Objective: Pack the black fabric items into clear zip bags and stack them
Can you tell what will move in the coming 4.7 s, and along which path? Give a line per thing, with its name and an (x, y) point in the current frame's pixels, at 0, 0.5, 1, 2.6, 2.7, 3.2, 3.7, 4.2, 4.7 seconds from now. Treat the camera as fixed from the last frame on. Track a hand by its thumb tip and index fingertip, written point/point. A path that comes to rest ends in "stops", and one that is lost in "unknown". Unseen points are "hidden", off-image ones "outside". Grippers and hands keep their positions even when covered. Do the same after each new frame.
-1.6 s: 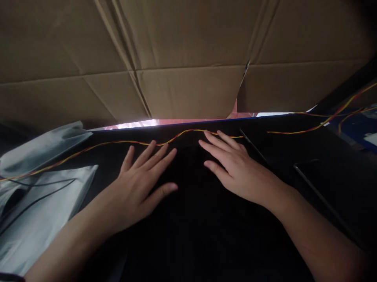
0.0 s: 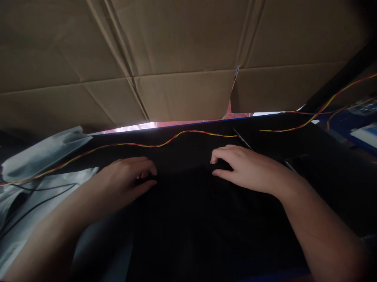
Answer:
black fabric garment: (191, 215) (198, 205) (201, 192) (201, 193) (200, 194) (206, 194) (205, 194) (182, 195) (179, 194)
right hand: (216, 172)/(216, 170) (266, 228)/(251, 209) (260, 187)/(249, 181) (256, 191)/(246, 178) (237, 202)/(225, 187) (241, 182)/(246, 183) (235, 173)/(251, 166) (211, 206)/(200, 200) (196, 213)/(178, 197)

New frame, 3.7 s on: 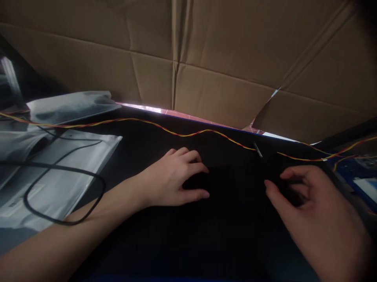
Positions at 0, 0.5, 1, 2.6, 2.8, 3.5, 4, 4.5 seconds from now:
black fabric garment: (227, 192) (211, 186) (209, 184) (215, 200) (214, 204) (220, 193) (218, 191) (228, 177)
clear frosted zip bag: (62, 176) (62, 176) (62, 176) (98, 166) (166, 164) (189, 170) (185, 168) (188, 174)
left hand: (208, 195)/(208, 174) (194, 163)/(205, 160) (186, 171)/(187, 173) (111, 176)/(117, 178) (156, 172)/(159, 176) (179, 162)/(168, 169) (192, 165)/(175, 171) (207, 171)/(190, 181)
right hand: (263, 182)/(277, 180) (242, 203)/(232, 196) (226, 206)/(215, 187) (218, 194)/(211, 184) (207, 179)/(196, 170) (219, 173)/(211, 171) (220, 189)/(222, 180) (236, 159)/(231, 151)

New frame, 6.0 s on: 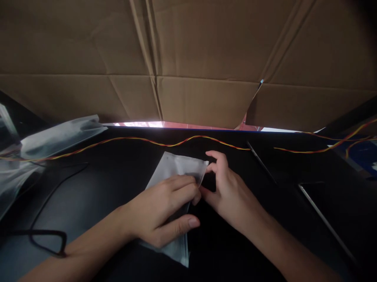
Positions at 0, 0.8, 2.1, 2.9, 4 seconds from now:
black fabric garment: (209, 219) (187, 219) (170, 227) (172, 210) (164, 240)
clear frosted zip bag: (172, 200) (164, 196) (173, 223) (168, 216) (161, 244)
left hand: (203, 228)/(195, 214) (183, 223)/(198, 181) outside/(215, 189) (182, 251)/(198, 167) (188, 182)/(188, 189)
right hand: (200, 186)/(204, 155) (181, 231)/(175, 212) (156, 251)/(147, 228) (194, 219)/(177, 206) (188, 189)/(193, 195)

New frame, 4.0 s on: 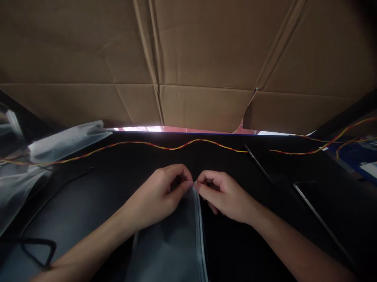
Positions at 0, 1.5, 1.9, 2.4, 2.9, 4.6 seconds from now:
black fabric garment: (171, 235) hidden (78, 208) (78, 208) (78, 208) hidden
clear frosted zip bag: (168, 239) hidden (72, 212) (72, 212) (72, 212) hidden
right hand: (191, 188)/(196, 194) (206, 176)/(214, 187) (208, 178)/(218, 189) (200, 190)/(201, 163) (198, 192)/(200, 162) (198, 200)/(201, 163)

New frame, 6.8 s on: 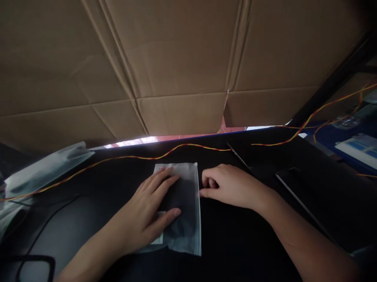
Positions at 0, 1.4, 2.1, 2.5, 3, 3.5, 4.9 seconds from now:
black fabric garment: (177, 205) (192, 205) (192, 194) (182, 207) (184, 221) (195, 218) (185, 223)
clear frosted zip bag: (171, 210) (55, 218) stops
left hand: (176, 209)/(182, 179) (165, 218)/(173, 210) (148, 211)/(176, 182) (156, 197)/(173, 180) (149, 189)/(170, 180) (161, 196)/(167, 182) (159, 263)/(171, 179)
right hand: (198, 190)/(205, 190) (201, 185)/(199, 183) (231, 165)/(223, 167) (203, 186)/(200, 178) (218, 197)/(214, 192) (207, 173)/(203, 160) (197, 248)/(187, 175)

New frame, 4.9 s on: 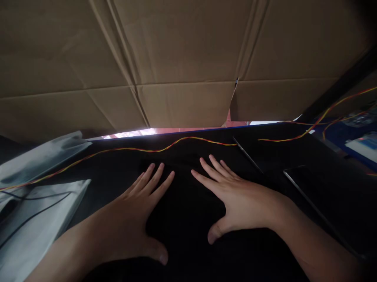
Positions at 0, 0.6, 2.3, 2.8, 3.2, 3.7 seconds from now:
black fabric garment: (188, 219) (191, 220) (188, 214) (187, 194) (194, 192) (200, 190)
left hand: (161, 259)/(173, 173) (179, 217)/(177, 165) unknown
right hand: (203, 247)/(191, 169) (189, 196)/(187, 161) (244, 280)/(221, 250) (239, 215)/(226, 207) (239, 193)/(250, 193) (233, 179)/(242, 175)

